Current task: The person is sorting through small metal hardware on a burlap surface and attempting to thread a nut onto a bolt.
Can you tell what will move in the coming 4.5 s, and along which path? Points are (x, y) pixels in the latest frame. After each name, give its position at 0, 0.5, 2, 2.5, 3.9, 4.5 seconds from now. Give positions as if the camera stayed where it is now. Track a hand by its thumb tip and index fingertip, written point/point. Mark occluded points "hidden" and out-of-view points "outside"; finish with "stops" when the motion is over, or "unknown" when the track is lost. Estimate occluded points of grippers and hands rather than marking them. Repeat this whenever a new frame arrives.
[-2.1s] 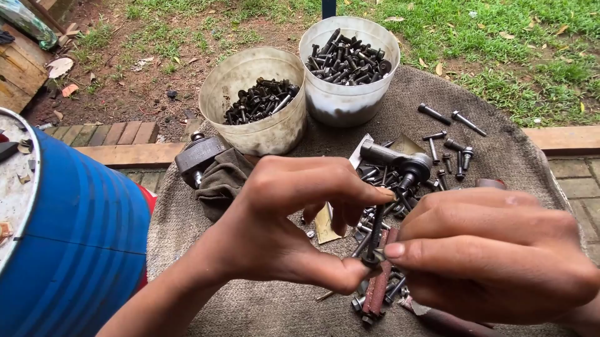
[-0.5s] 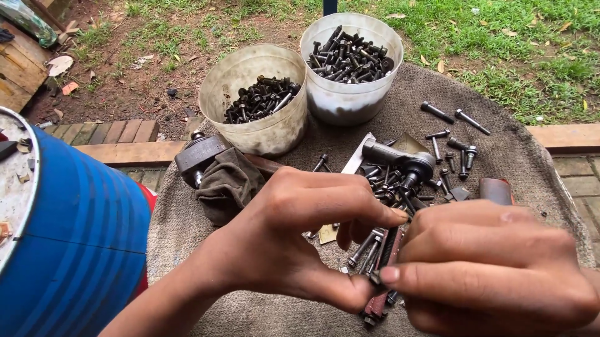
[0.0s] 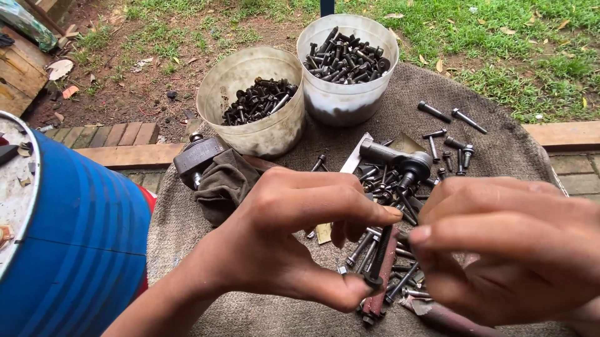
long dark flanged bolt: (381, 255) (391, 238) hidden (368, 197) (362, 234) (361, 239)
small dark gray sandpaper piece: hidden hidden (395, 242) (395, 188) (375, 248) (376, 252)
left hand: (385, 288)/(393, 219) (387, 264)/(401, 207) (386, 250)/(397, 220) (375, 210)/(362, 192) (363, 249)/(345, 252) (364, 259)/(333, 262)
right hand: (406, 251)/(417, 231) (389, 252)/(397, 255) (396, 212)/(399, 240) (400, 206)/(396, 173) (374, 246)/(386, 245) (385, 249)/(393, 245)

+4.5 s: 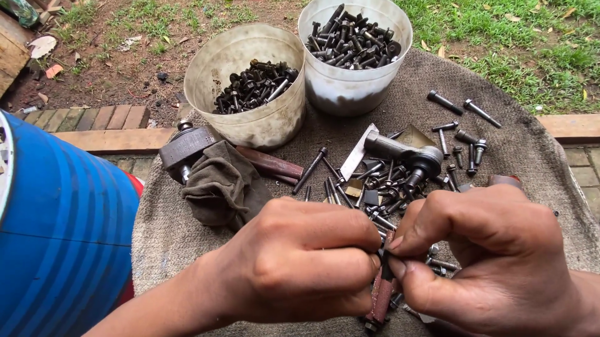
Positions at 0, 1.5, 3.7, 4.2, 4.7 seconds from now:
long dark flanged bolt: (378, 254) (379, 259) (352, 268) (349, 271) (350, 264)
small dark gray sandpaper piece: (387, 259) (391, 263) hidden hidden (397, 249)
left hand: (383, 280)/(343, 278) (392, 292)/(346, 284) (391, 278)/(368, 275) (395, 292)/(371, 285) (386, 279)/(368, 270)

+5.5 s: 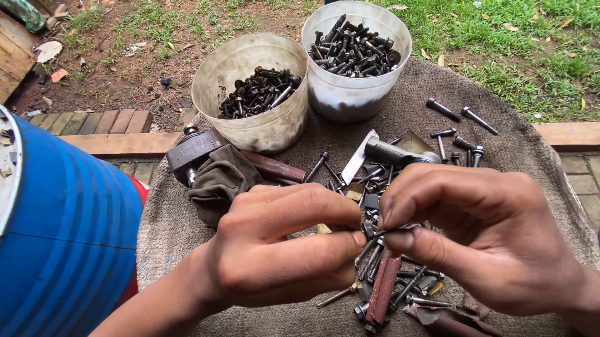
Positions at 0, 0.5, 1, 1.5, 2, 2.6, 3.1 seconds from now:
long dark flanged bolt: (364, 229) (341, 242) (349, 258) (351, 266) (350, 266) stops
small dark gray sandpaper piece: (394, 229) (395, 243) (389, 261) (394, 259) (393, 264) (407, 246) (399, 260)
left hand: (360, 260)/(355, 239) (364, 255)/(356, 251) (370, 266)/(367, 261) (380, 283)/(375, 265) (380, 280)/(367, 273) (378, 282)/(367, 273) (373, 274)/(362, 272)
right hand: (392, 241)/(391, 231) (391, 255)/(385, 228) (390, 254)/(392, 255) (391, 262)/(412, 257) (394, 271)/(444, 250) (405, 250)/(424, 233) (395, 261)/(425, 259)

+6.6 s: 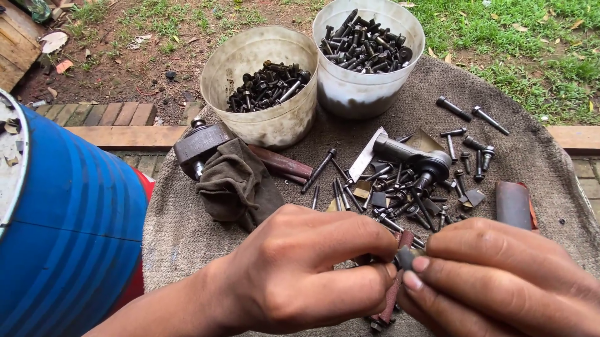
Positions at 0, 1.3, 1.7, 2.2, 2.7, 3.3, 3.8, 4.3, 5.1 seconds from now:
long dark flanged bolt: (370, 262) (361, 270) (367, 279) (364, 277) (365, 276) (364, 274) (363, 273) (365, 251) (365, 242)
left hand: (394, 279)/(373, 273) (392, 272)/(363, 286) (390, 277)/(357, 294) (386, 277)/(357, 291) (387, 280)/(359, 290) (390, 281)/(355, 296) (398, 288)/(369, 283) (386, 283)/(379, 263) (390, 280)/(365, 265)
right hand: (407, 308)/(407, 264) (397, 263)/(413, 254) (401, 259)/(417, 259) (400, 259)/(414, 259) (398, 260)/(413, 265) (400, 261)/(416, 262) (416, 240)/(404, 241) (387, 265)/(397, 249) (396, 250)/(396, 240)

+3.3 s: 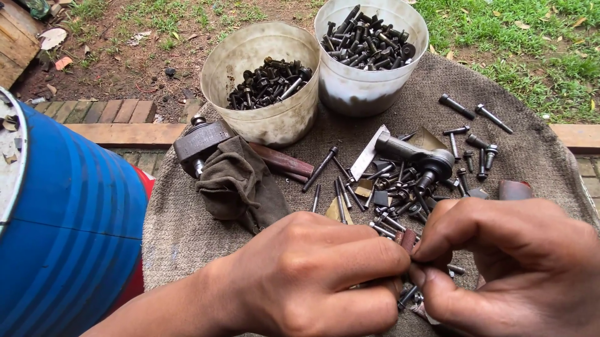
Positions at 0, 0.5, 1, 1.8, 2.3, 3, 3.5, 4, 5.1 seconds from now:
long dark flanged bolt: (371, 275) (370, 274) (372, 251) (372, 242) (368, 241) (366, 247) (364, 245) (367, 246) (372, 240)
small dark gray sandpaper piece: (416, 265) (415, 249) (411, 264) (405, 256) (405, 251) (406, 251) (425, 242) (407, 260) (420, 244)
left hand: (397, 282)/(361, 296) (406, 289)/(375, 283) (394, 285)/(385, 263) (398, 281)/(371, 265) (398, 278)/(366, 264) (396, 282)/(363, 267) (398, 282)/(363, 270) (397, 289)/(368, 269) (400, 273)/(372, 263)
right hand: (405, 260)/(422, 262) (423, 239)/(410, 241) (393, 265)/(403, 249) (402, 250)/(401, 240) (402, 241)/(402, 236) (405, 253)/(428, 258) (421, 242)/(454, 238) (399, 258)/(436, 261) (414, 241)/(455, 252)

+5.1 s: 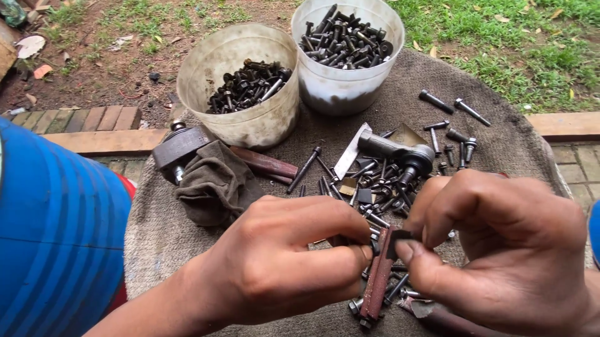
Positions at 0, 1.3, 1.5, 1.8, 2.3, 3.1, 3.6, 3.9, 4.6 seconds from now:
long dark flanged bolt: (347, 242) (348, 244) (346, 244) (341, 237) (349, 247) hidden hidden hidden (334, 238)
small dark gray sandpaper piece: (398, 242) (381, 250) (378, 263) (395, 248) (387, 251) (378, 223) (377, 227) (379, 231) (383, 201)
left hand: (374, 274)/(349, 265) (377, 261)/(340, 264) (373, 260)/(341, 263) (368, 260)/(350, 258) (372, 263)/(351, 268) (370, 239)/(358, 239) (376, 256)/(355, 252) (378, 259)/(355, 252) (364, 259)/(357, 247)
right hand: (393, 240)/(431, 249) (377, 245)/(420, 248) (364, 268)/(410, 264) (391, 251)/(436, 255) (388, 244)/(416, 254) (382, 253)/(386, 235) (412, 274)/(392, 245) (421, 275)/(394, 249) (400, 224)/(400, 206)

